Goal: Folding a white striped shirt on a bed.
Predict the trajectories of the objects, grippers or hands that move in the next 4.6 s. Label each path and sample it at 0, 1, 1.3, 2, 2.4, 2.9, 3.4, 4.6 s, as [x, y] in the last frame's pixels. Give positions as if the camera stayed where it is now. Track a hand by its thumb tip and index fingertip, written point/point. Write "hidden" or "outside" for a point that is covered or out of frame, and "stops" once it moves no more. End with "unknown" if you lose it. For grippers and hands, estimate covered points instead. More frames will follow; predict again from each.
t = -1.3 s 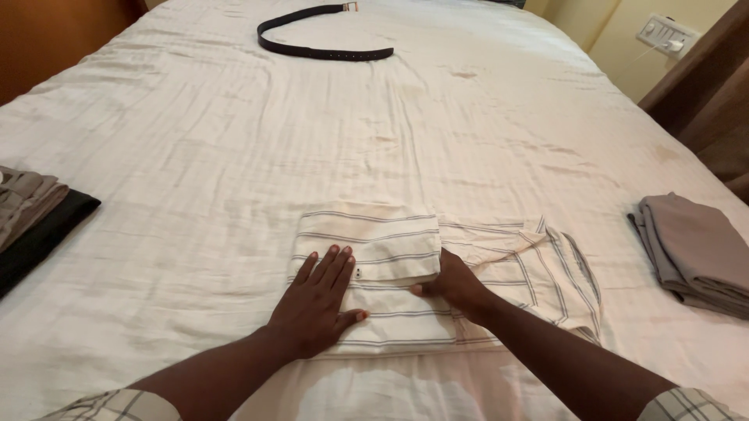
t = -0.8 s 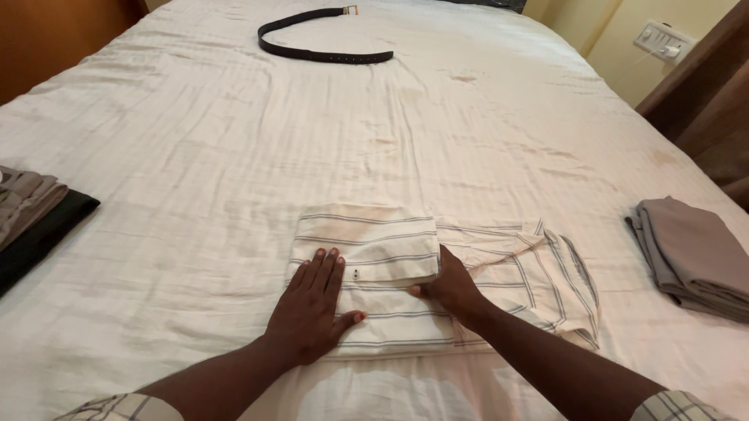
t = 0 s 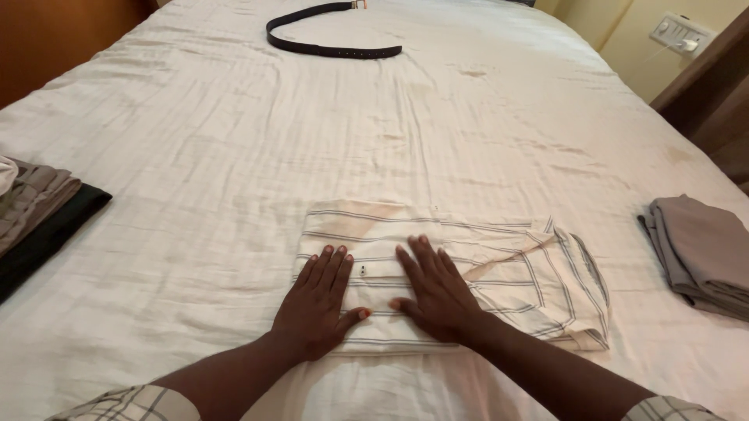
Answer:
left hand: [367, 310]/[346, 255] [366, 294]/[349, 242] [364, 268]/[346, 224] [332, 248]/[325, 213] [331, 244]/[332, 188] [303, 213]/[323, 194] [359, 259]/[347, 216] [380, 319]/[360, 259]
right hand: [396, 290]/[408, 236] [376, 314]/[403, 254] [373, 311]/[403, 252] [373, 312]/[398, 254] [373, 312]/[400, 253] [368, 322]/[395, 253] [370, 323]/[395, 253] [372, 337]/[392, 262]

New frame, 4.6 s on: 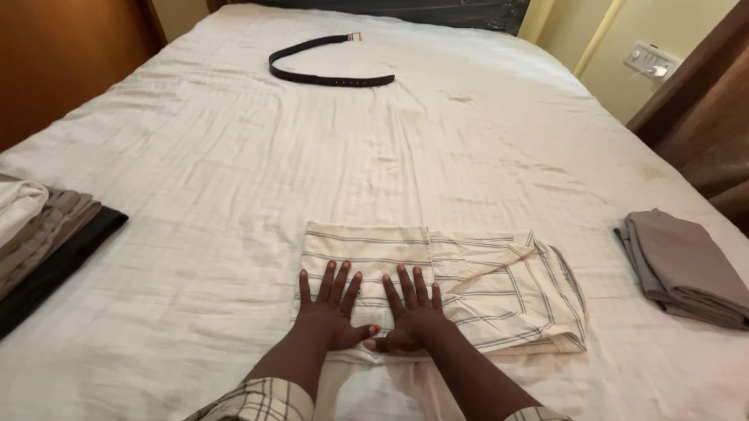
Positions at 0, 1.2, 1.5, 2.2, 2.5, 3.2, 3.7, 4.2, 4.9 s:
left hand: [377, 331]/[357, 275] [380, 348]/[356, 288] [381, 358]/[352, 293] [383, 358]/[360, 281] [384, 356]/[362, 277] [365, 366]/[354, 294] [364, 364]/[356, 295] [362, 363]/[359, 299] [364, 326]/[352, 296]
right hand: [369, 349]/[388, 277] [375, 361]/[393, 283] [376, 368]/[395, 288] [379, 370]/[398, 289] [381, 370]/[400, 289] [380, 372]/[396, 297] stops

